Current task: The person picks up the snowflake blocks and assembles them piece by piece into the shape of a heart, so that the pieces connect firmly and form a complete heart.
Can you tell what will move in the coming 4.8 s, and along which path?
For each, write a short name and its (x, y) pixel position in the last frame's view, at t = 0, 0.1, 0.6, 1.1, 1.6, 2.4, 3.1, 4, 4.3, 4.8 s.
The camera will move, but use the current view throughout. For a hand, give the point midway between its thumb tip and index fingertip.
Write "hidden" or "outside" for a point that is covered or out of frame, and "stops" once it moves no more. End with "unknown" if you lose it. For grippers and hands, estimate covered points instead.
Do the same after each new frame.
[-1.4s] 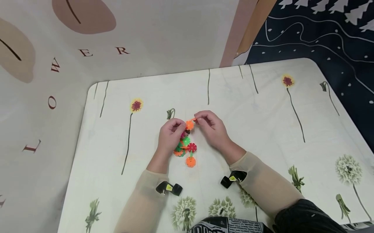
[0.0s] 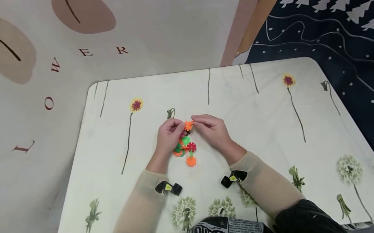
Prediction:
orange snowflake block: (192, 122) (193, 122) (191, 121) (184, 117) (187, 120) (187, 120) (190, 122) stops
brown snowflake block: (188, 133) (188, 133) (188, 133) (188, 133) (189, 132) (192, 124) (196, 117) (195, 119) stops
left hand: (179, 125) (180, 124) (179, 124) (170, 123) (175, 122) (176, 123) (178, 125) stops
right hand: (188, 122) (189, 122) (187, 121) (183, 133) (184, 134) (186, 124) (193, 115) (192, 116) (191, 118) (190, 120)

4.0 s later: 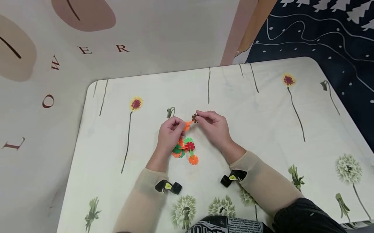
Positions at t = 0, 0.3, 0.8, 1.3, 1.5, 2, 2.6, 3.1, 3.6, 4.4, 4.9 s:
brown snowflake block: (195, 118) (195, 118) (195, 119) (190, 112) (189, 111) (189, 111) (190, 112) (193, 116) stops
dark green snowflake block: hidden hidden hidden hidden hidden (187, 129) (195, 122) (199, 114) stops
right hand: (192, 115) (191, 117) (190, 119) (187, 122) (181, 132) (182, 137) (187, 122) (196, 112) stops

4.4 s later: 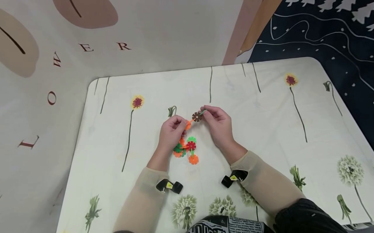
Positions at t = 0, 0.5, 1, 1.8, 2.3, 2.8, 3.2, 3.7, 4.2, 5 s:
multicolored snowflake block chain: (184, 142) (183, 142) (182, 142) (183, 143) (182, 145) (181, 146) (182, 145) (183, 149) stops
orange snowflake block: (192, 121) (191, 123) (190, 123) (192, 123) (191, 124) (188, 126) (183, 126) (186, 129) hidden hidden
brown snowflake block: (197, 116) (196, 117) (195, 119) (196, 118) (195, 118) (191, 119) (184, 118) (188, 122) (190, 125) (190, 127)
dark green snowflake block: (202, 113) (200, 114) (200, 116) (199, 116) (198, 113) (194, 111) (185, 111) (191, 116) (194, 120) (194, 121)
light green snowflake block: (192, 140) (192, 140) (192, 140) (192, 140) (192, 140) (192, 140) (192, 139) (198, 115) stops
right hand: (198, 110) (197, 112) (196, 114) (195, 112) (194, 111) (191, 117) (185, 140) (195, 116) stops

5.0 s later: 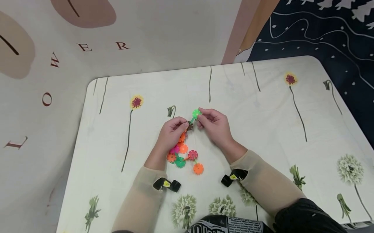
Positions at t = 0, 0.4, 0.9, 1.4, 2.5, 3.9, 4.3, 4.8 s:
multicolored snowflake block chain: (182, 150) (182, 150) (182, 150) (184, 139) (194, 113) (168, 101) stops
orange snowflake block: hidden hidden hidden (190, 121) (208, 99) (170, 83) (170, 84) (173, 84)
brown snowflake block: (189, 126) (189, 127) (189, 128) (196, 117) (215, 98) (174, 78) (175, 80) (178, 80)
dark green snowflake block: (193, 120) (193, 121) (192, 122) (201, 113) (220, 97) (180, 74) (180, 76) (183, 76)
light green snowflake block: (196, 114) (196, 114) (196, 116) (205, 108) (225, 96) (185, 70) (184, 73) (188, 74)
orange snowflake block: hidden hidden hidden hidden hidden (180, 141) (195, 118) (193, 120)
left hand: (183, 125) (183, 125) (183, 125) (178, 118) (191, 132) (176, 117) stops
right hand: (193, 114) (192, 115) (191, 116) (202, 106) (222, 94) (175, 141) (190, 117) (188, 118)

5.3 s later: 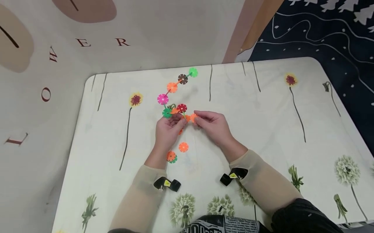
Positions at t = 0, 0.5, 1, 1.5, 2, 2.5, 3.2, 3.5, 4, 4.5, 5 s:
orange snowflake block: (178, 83) (179, 84) (180, 85) (171, 82) (170, 82) (169, 82) (175, 83) stops
brown snowflake block: (183, 79) (184, 80) (186, 81) (175, 78) (175, 79) (173, 78) (180, 80) (181, 80) stops
dark green snowflake block: (188, 76) (189, 77) (191, 79) (180, 75) (180, 75) (178, 75) (185, 77) (187, 78) (187, 78) (187, 79) (185, 81)
light green snowflake block: (193, 72) (195, 74) (196, 76) (185, 72) (184, 73) (183, 72) (190, 75) (192, 76) (191, 76) (192, 78) (189, 80)
orange snowflake block: (193, 118) (194, 118) (193, 120) (189, 114) (189, 114) (187, 113) (191, 115) stops
orange snowflake block: (183, 147) (183, 147) (183, 147) (183, 147) (184, 147) (194, 120) (200, 113) (200, 113) (199, 114) (197, 115) (196, 115)
right hand: (190, 116) (187, 117) (185, 119) (184, 128) (177, 147) (188, 120) (194, 111) (194, 111) (193, 113) stops

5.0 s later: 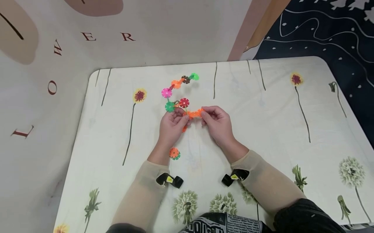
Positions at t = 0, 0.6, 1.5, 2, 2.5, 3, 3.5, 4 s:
multicolored snowflake block chain: (177, 97) (183, 97) (179, 92) (177, 92) (178, 91) (180, 92) (184, 93) (186, 94)
orange snowflake block: (181, 82) (195, 82) (195, 78) (192, 77) (192, 77) (195, 79) (200, 81) (202, 84)
brown snowflake block: (186, 80) (201, 82) (200, 81) (197, 80) (197, 80) (199, 82) (203, 84) (205, 87)
dark green snowflake block: (191, 78) (208, 83) (206, 83) (202, 82) (202, 82) (204, 84) (208, 87) (208, 91)
light green snowflake block: (195, 77) (214, 84) (211, 86) (207, 85) (206, 86) (208, 88) (211, 90) (211, 94)
orange snowflake block: (196, 115) (191, 115) (181, 110) (179, 109) (180, 109) (182, 109) (183, 109) (184, 111)
orange snowflake block: (200, 113) (197, 114) (188, 112) (186, 111) (186, 110) (188, 111) (189, 112) (191, 113)
orange snowflake block: (185, 129) (185, 129) (185, 129) (183, 130) (186, 134) (195, 116) (198, 112) (197, 112)
left hand: (182, 114) (184, 112) (176, 107) (174, 106) (173, 106) (175, 106) (178, 107) (179, 108)
right hand: (196, 111) (193, 115) (185, 125) (179, 136) (181, 134) (191, 114) (193, 112) (193, 110)

